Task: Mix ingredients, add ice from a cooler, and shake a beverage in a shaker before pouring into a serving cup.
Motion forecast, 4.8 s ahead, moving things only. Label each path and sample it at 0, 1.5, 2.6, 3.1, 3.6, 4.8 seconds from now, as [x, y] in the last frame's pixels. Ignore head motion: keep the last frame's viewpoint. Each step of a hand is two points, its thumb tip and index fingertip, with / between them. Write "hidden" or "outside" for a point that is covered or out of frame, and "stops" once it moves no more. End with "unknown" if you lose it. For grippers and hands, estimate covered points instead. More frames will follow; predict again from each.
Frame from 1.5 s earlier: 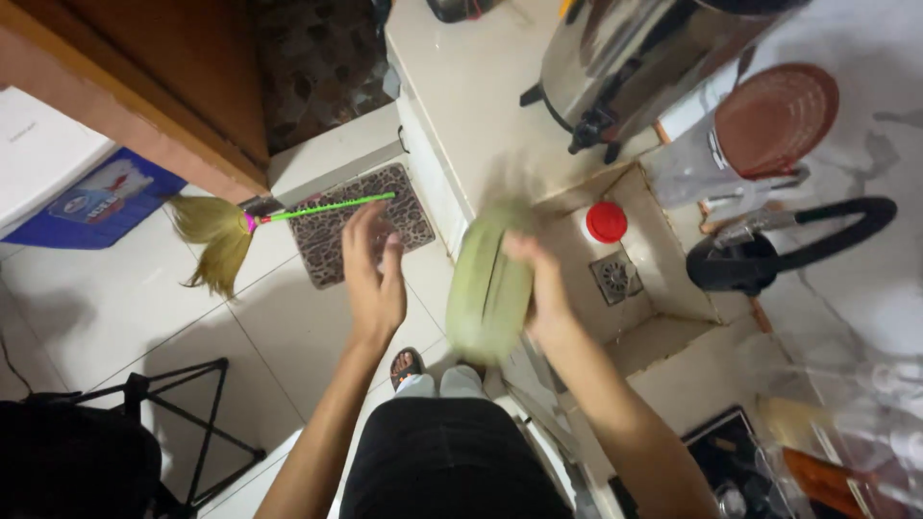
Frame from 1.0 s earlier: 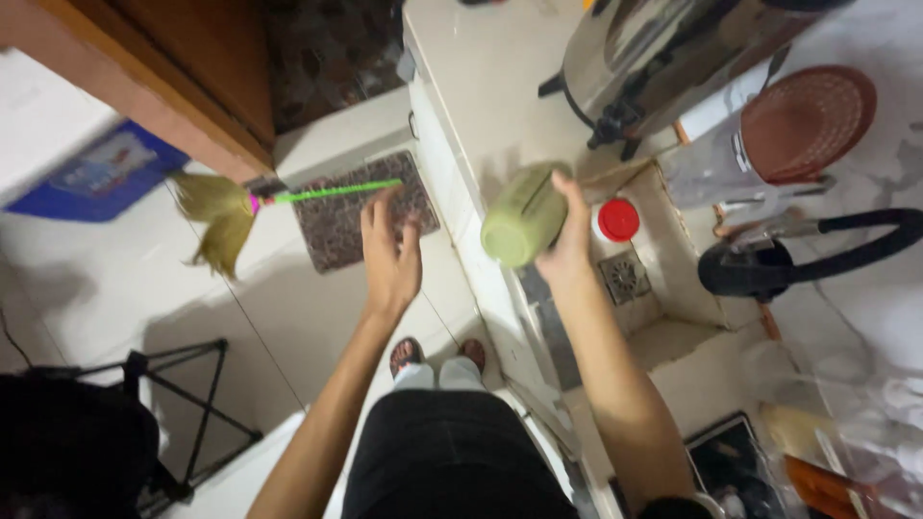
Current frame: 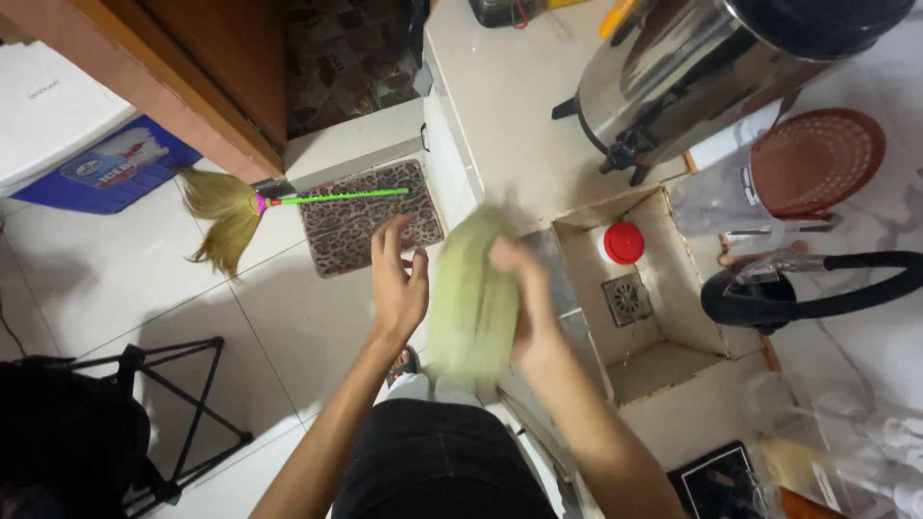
shaker bottle with green drink: [475, 300] [490, 246] [469, 310] [520, 256] [480, 340] [462, 386]
left hand: [417, 254]/[411, 214] [397, 264]/[389, 224] [417, 275]/[412, 240] [408, 277]/[400, 241] [414, 285]/[407, 251] [453, 298]/[442, 262]
right hand: [520, 230]/[499, 210] [522, 213]/[489, 210] [499, 254]/[502, 207] [550, 187]/[522, 184] [544, 224]/[511, 225] [521, 304]/[493, 306]

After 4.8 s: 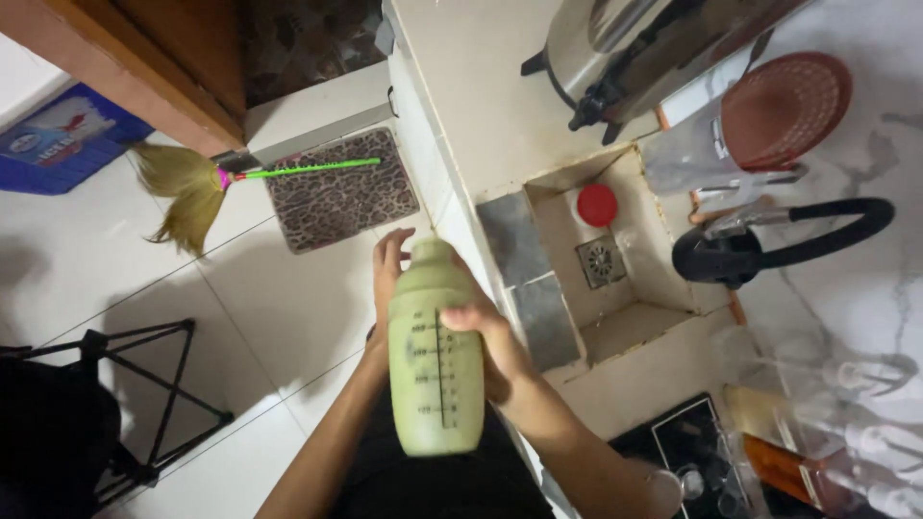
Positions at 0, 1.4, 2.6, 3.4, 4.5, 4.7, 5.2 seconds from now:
shaker bottle with green drink: [436, 353] [477, 323] [461, 343] [489, 248] [422, 249] [477, 253] [544, 299]
left hand: [424, 266]/[411, 229] [416, 257]/[409, 221] [394, 246]/[389, 212] [391, 251]/[391, 218] [420, 268]/[415, 240] [417, 265]/[411, 234] [457, 254]/[466, 226]
right hand: [492, 267]/[465, 272] [505, 273]/[485, 249] [500, 219]/[467, 230] [510, 226]/[488, 227] [450, 208]/[429, 186] [498, 221]/[469, 207] [583, 266]/[554, 257]

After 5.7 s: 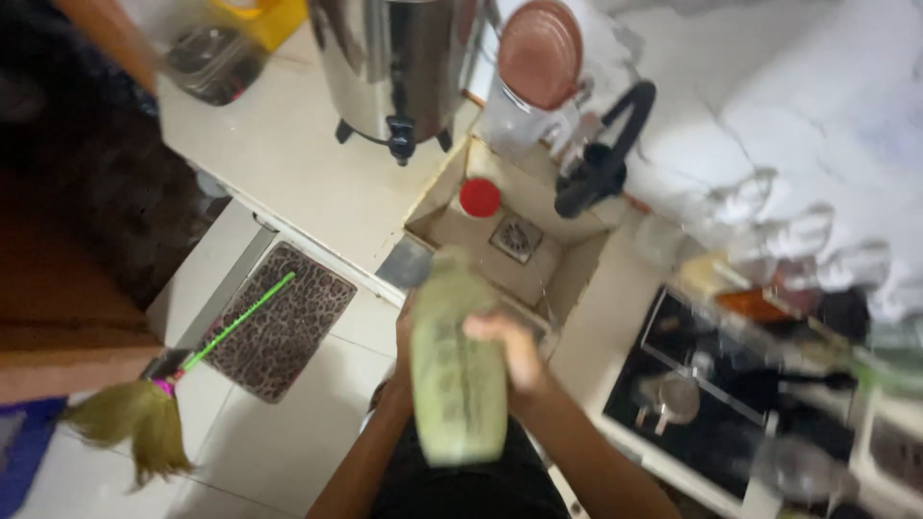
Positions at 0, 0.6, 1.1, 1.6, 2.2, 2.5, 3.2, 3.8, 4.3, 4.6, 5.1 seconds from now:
shaker bottle with green drink: [457, 360] [435, 340] [512, 296] [496, 388] [625, 362] [572, 315] [502, 259] [532, 301] [468, 384] [529, 383] [636, 343]
left hand: [446, 308]/[446, 288] [416, 308]/[422, 282] [452, 304]/[458, 278] [480, 318]/[485, 291] [528, 336]/[531, 310] [530, 339]/[531, 322] [447, 298]/[437, 275] [452, 303]/[463, 281] [523, 327]/[524, 296] [553, 336]/[556, 313] [532, 307]/[534, 284]
right hand: [493, 314]/[465, 303] [505, 304]/[480, 284] [526, 286]/[514, 260] [558, 333]/[546, 300] [662, 358]/[630, 335] [607, 300]/[575, 289] [543, 248]/[516, 235] [566, 300]/[548, 281] [517, 359]/[543, 320] [585, 362]/[587, 329] [686, 329]/[665, 306]

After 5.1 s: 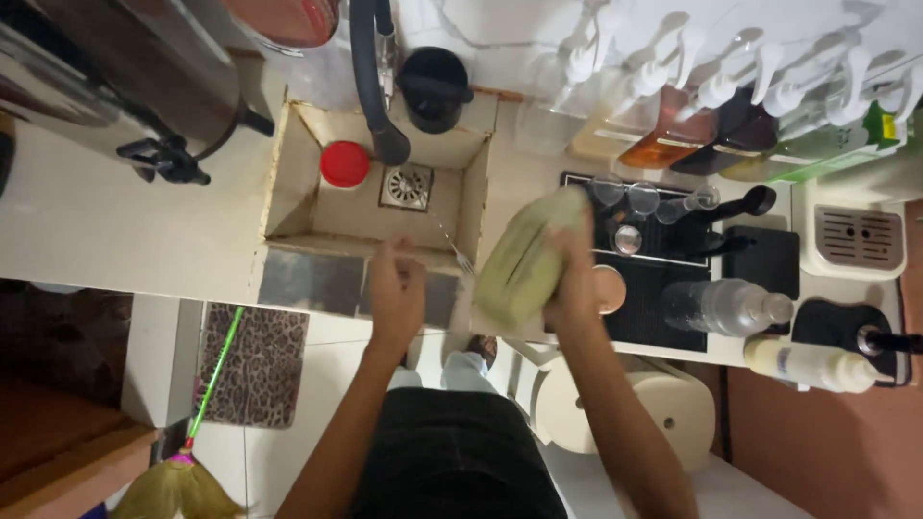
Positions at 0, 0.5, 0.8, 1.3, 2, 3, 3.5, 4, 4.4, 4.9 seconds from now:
shaker bottle with green drink: [531, 259] [514, 268] [471, 309] [539, 278] [520, 280] hidden hidden hidden hidden hidden
clear plastic cup: hidden hidden hidden hidden hidden outside outside outside outside [686, 309]
left hand: [419, 267]/[412, 243] [387, 243]/[374, 212] [419, 248]/[431, 221] [493, 362]/[502, 219] [509, 312]/[523, 249] outside outside outside outside [719, 360]/[655, 219]
right hand: [566, 227]/[552, 204] [540, 248]/[536, 220] [470, 317]/[517, 236] [513, 361]/[571, 234] [510, 314]/[538, 253] outside outside outside outside [663, 322]/[613, 349]

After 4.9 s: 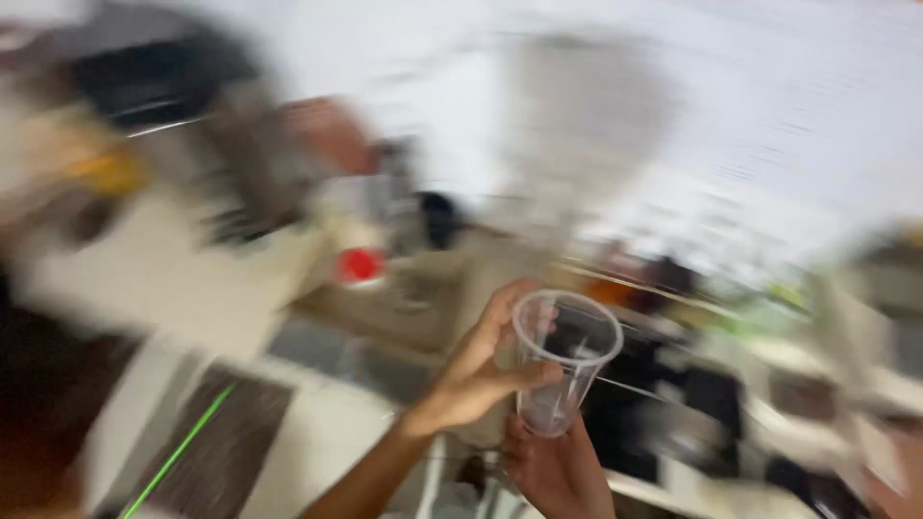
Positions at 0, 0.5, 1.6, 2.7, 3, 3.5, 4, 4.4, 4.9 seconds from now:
clear plastic cup: [560, 360] [119, 350] hidden [170, 265] stops
clear plastic container lid: hidden outside outside [161, 193] stops
red-handled strainer scoop: hidden [92, 207] [92, 207] [92, 207] [67, 223] [62, 231] [85, 236] [91, 239] [118, 230]
left hand: [558, 381]/[537, 285] [158, 361]/[85, 339] [91, 251]/[99, 246] [96, 288]/[101, 280] [130, 298]/[135, 295] [59, 257]/[61, 246] [72, 260]/[59, 252] [80, 269]/[50, 253] [168, 320]/[158, 291]
right hand: [569, 398]/[521, 412] [253, 390]/[248, 386] [33, 169]/[30, 158] [168, 217]/[185, 221] [68, 243]/[90, 226] [84, 234]/[63, 223] [109, 236]/[104, 236] [118, 238]/[112, 233] [146, 231]/[140, 231]

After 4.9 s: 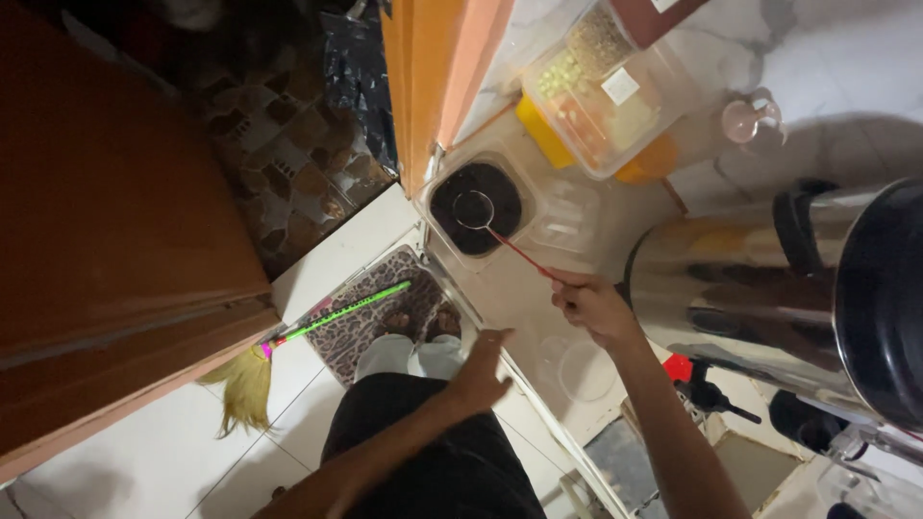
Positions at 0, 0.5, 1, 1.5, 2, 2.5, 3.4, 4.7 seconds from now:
clear plastic cup: [581, 369] [581, 369] [591, 379] [432, 300] [393, 241] [396, 222] [406, 257] [456, 297]
red-handled strainer scoop: [506, 242] [540, 235] [546, 236] [529, 240] [486, 253] [484, 256] [288, 315] [459, 371]
left hand: [508, 372]/[509, 333] [568, 436]/[576, 343] [579, 411]/[592, 346] [472, 321]/[454, 282] [422, 260]/[368, 223] [418, 247]/[378, 192] [436, 276]/[387, 226] [433, 335]/[488, 272]
right hand: [559, 295]/[541, 276] [583, 293]/[566, 269] [580, 288]/[567, 272] [562, 291]/[551, 269] [527, 298]/[515, 278] [530, 320]/[522, 296] [487, 374]/[467, 316] [608, 347]/[603, 343]

